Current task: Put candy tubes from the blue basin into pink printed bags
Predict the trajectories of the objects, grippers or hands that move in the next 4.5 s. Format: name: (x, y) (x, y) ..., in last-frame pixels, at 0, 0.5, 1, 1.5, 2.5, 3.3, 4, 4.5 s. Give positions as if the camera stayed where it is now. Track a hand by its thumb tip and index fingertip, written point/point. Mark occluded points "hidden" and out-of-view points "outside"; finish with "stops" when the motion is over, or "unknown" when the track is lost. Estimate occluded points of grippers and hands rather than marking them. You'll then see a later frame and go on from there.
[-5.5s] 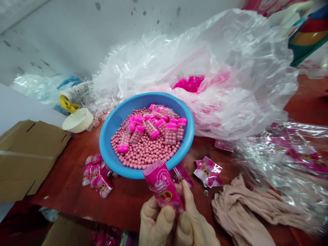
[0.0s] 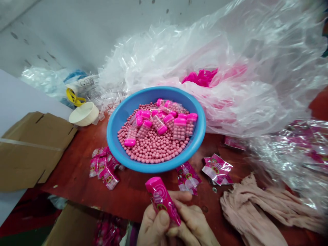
pink printed bag: (162, 199) (87, 165) hidden hidden hidden hidden hidden hidden
candy tube with pink cap: (165, 205) (87, 169) hidden hidden hidden hidden hidden hidden
pink printed bag: (188, 176) (188, 176) (188, 176) (188, 176) (189, 175) (185, 181) (183, 187) (170, 204)

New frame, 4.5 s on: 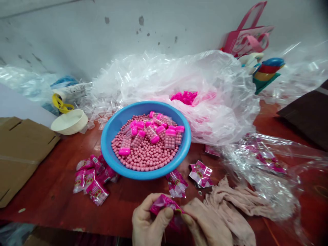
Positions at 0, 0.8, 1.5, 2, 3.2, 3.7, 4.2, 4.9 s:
pink printed bag: (166, 206) (155, 201) (160, 204) (135, 184) (140, 170) (150, 173) (157, 172) (164, 172)
candy tube with pink cap: (170, 139) (170, 139) (170, 139) (169, 136) (166, 179) (172, 190) (181, 191) (189, 192)
left hand: (172, 204)/(168, 202) (151, 201)/(147, 199) (151, 206)/(156, 198) (130, 178)/(122, 175) (136, 163)/(133, 165) (151, 164)/(145, 162) (154, 165)/(150, 164) (161, 166)/(159, 168)
right hand: (185, 214)/(180, 212) (172, 206)/(164, 202) (173, 204)/(168, 206) (170, 136)/(171, 135) (163, 184)/(161, 160) (170, 189)/(165, 166) (176, 194)/(174, 170) (186, 193)/(188, 167)

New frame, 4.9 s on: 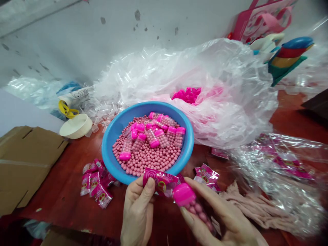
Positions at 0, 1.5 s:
pink printed bag: (161, 182) (172, 182)
left hand: (157, 178)/(156, 177) (187, 195)/(184, 188)

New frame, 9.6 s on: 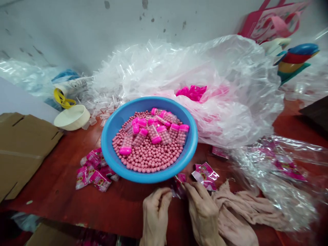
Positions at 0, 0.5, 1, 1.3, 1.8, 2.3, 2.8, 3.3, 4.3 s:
pink printed bag: (180, 182) (174, 193) (153, 200) (128, 157) (128, 142) (143, 143) (153, 143) (158, 142) (160, 147)
candy tube with pink cap: (165, 135) (165, 135) (165, 135) (163, 133) (164, 148) (159, 160) (166, 163) (167, 164) (170, 172)
left hand: (170, 191)/(173, 190) (179, 191)/(179, 189) (159, 202)/(154, 202) (123, 149)/(122, 146) (123, 135)/(126, 136) (141, 136)/(142, 139) (159, 144)/(151, 138) (161, 146)/(155, 142) (161, 153)/(166, 148)
right hand: (190, 190)/(181, 184) (182, 199)/(180, 206) (182, 198)/(169, 179) (161, 136)/(162, 130) (159, 147)/(161, 149) (154, 166)/(155, 165) (163, 170)/(162, 155) (170, 172)/(168, 154) (165, 178)/(167, 163)

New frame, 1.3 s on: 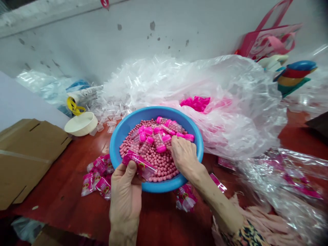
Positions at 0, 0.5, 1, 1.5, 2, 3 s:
pink printed bag: (139, 165) (138, 151) (153, 152) (162, 152) (167, 152) (168, 157)
candy tube with pink cap: (169, 142) (171, 157) (167, 169) (174, 172) (175, 173) (178, 182)
left hand: (135, 157)/(133, 154) (134, 143)/(136, 144) (150, 145)/(151, 148) (167, 154)/(159, 147) (170, 155)/(164, 151) (170, 162)/(174, 158)
right hand: (167, 145)/(168, 139) (167, 156)/(168, 158) (163, 175)/(163, 174) (172, 179)/(169, 165) (178, 182)/(176, 163) (173, 188)/(175, 173)

